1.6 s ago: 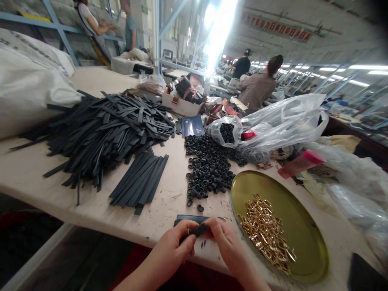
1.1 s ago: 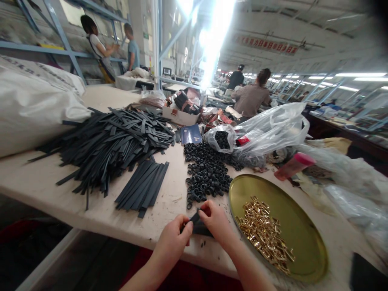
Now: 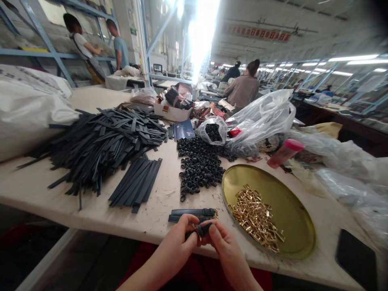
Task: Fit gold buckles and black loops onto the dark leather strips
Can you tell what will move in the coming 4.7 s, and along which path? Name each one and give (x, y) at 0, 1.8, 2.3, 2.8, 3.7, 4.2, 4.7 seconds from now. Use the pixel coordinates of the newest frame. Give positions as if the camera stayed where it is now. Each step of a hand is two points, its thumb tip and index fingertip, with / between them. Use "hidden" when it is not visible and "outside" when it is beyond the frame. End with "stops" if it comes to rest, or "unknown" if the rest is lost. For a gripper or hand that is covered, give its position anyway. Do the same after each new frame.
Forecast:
dark leather strip: (196, 232) hidden hidden (209, 275) (201, 260) (186, 215) (188, 217)

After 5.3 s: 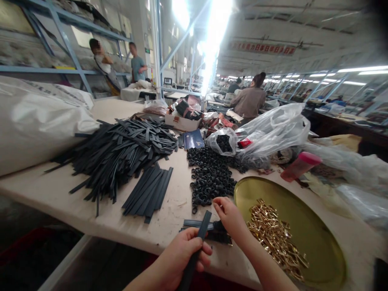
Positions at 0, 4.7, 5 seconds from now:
dark leather strip: (198, 245) (231, 259) (225, 255)
left hand: (206, 243)/(207, 239) (229, 265)/(229, 278) (226, 262)/(227, 275)
right hand: (214, 206)/(211, 206) (244, 247)/(238, 243) (236, 249)/(229, 246)

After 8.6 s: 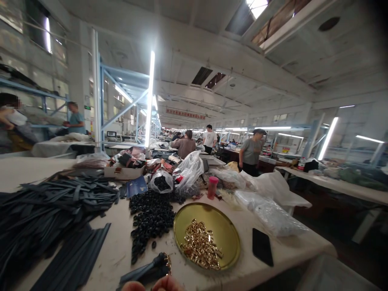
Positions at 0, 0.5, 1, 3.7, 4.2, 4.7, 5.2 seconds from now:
dark leather strip: hidden hidden hidden hidden (101, 236) outside outside

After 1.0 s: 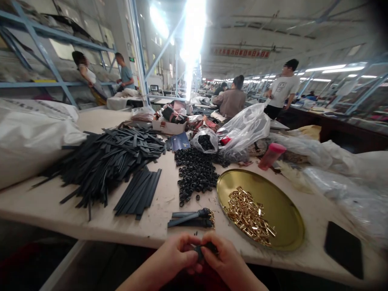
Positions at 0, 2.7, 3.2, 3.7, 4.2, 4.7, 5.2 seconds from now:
dark leather strip: hidden hidden (153, 179) (160, 230) (168, 239) (189, 235) (198, 236)
left hand: (202, 259)/(204, 248) (141, 183)/(139, 184) (144, 184)/(141, 182) (163, 228)/(163, 226) (174, 230)/(172, 231) (188, 236)/(187, 247) (196, 238)/(197, 249)
right hand: (206, 251)/(202, 250) (198, 218)/(198, 214) unknown

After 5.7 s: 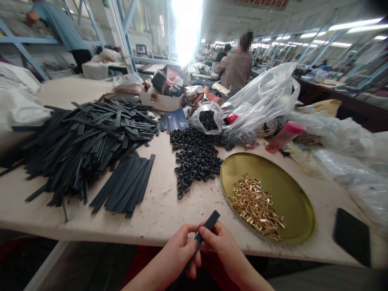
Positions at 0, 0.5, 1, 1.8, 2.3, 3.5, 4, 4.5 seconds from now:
dark leather strip: (204, 230) (201, 219) (202, 231) (201, 222) (202, 217) (204, 242) (199, 230) (179, 209)
gold buckle: hidden hidden hidden (212, 208) (208, 209) (197, 244) (195, 233) hidden
left hand: (201, 237)/(201, 231) (201, 222)/(201, 233) (204, 240)/(201, 248) (199, 225)/(200, 235) (199, 223)/(199, 233) (201, 249)/(197, 258) (200, 246)/(195, 247) (181, 211)/(181, 215)
right hand: (199, 228)/(199, 228) (238, 199)/(236, 201) (228, 193)/(231, 191) (211, 209)/(213, 207) (210, 208)/(207, 205) (202, 246)/(206, 250) (196, 232)/(201, 237) (188, 195)/(184, 196)

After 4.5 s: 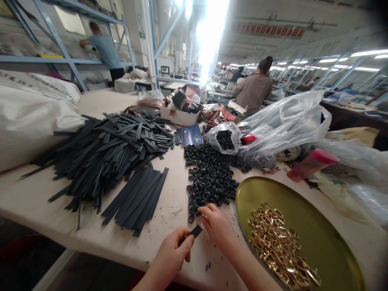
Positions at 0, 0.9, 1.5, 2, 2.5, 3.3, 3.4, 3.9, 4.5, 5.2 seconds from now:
dark leather strip: (192, 235) (202, 268) (203, 272) (208, 260) (207, 265) outside outside outside (211, 287) (209, 269)
gold buckle: hidden hidden (209, 268) (227, 254) (222, 259) outside outside outside outside (224, 272)
small black loop: (199, 214) (209, 263) (212, 273) (212, 259) hidden hidden hidden hidden hidden hidden
left hand: (194, 239)/(194, 244) (208, 270)/(209, 278) (207, 269)/(202, 258) (209, 274)/(216, 260) (214, 275)/(217, 262) outside outside outside outside (209, 272)/(208, 289)
right hand: (203, 220)/(198, 220) (210, 262)/(209, 259) (215, 272)/(207, 271) (214, 248)/(215, 247) (212, 254)/(211, 260) outside outside outside (215, 290)/outside (215, 275)/(208, 264)

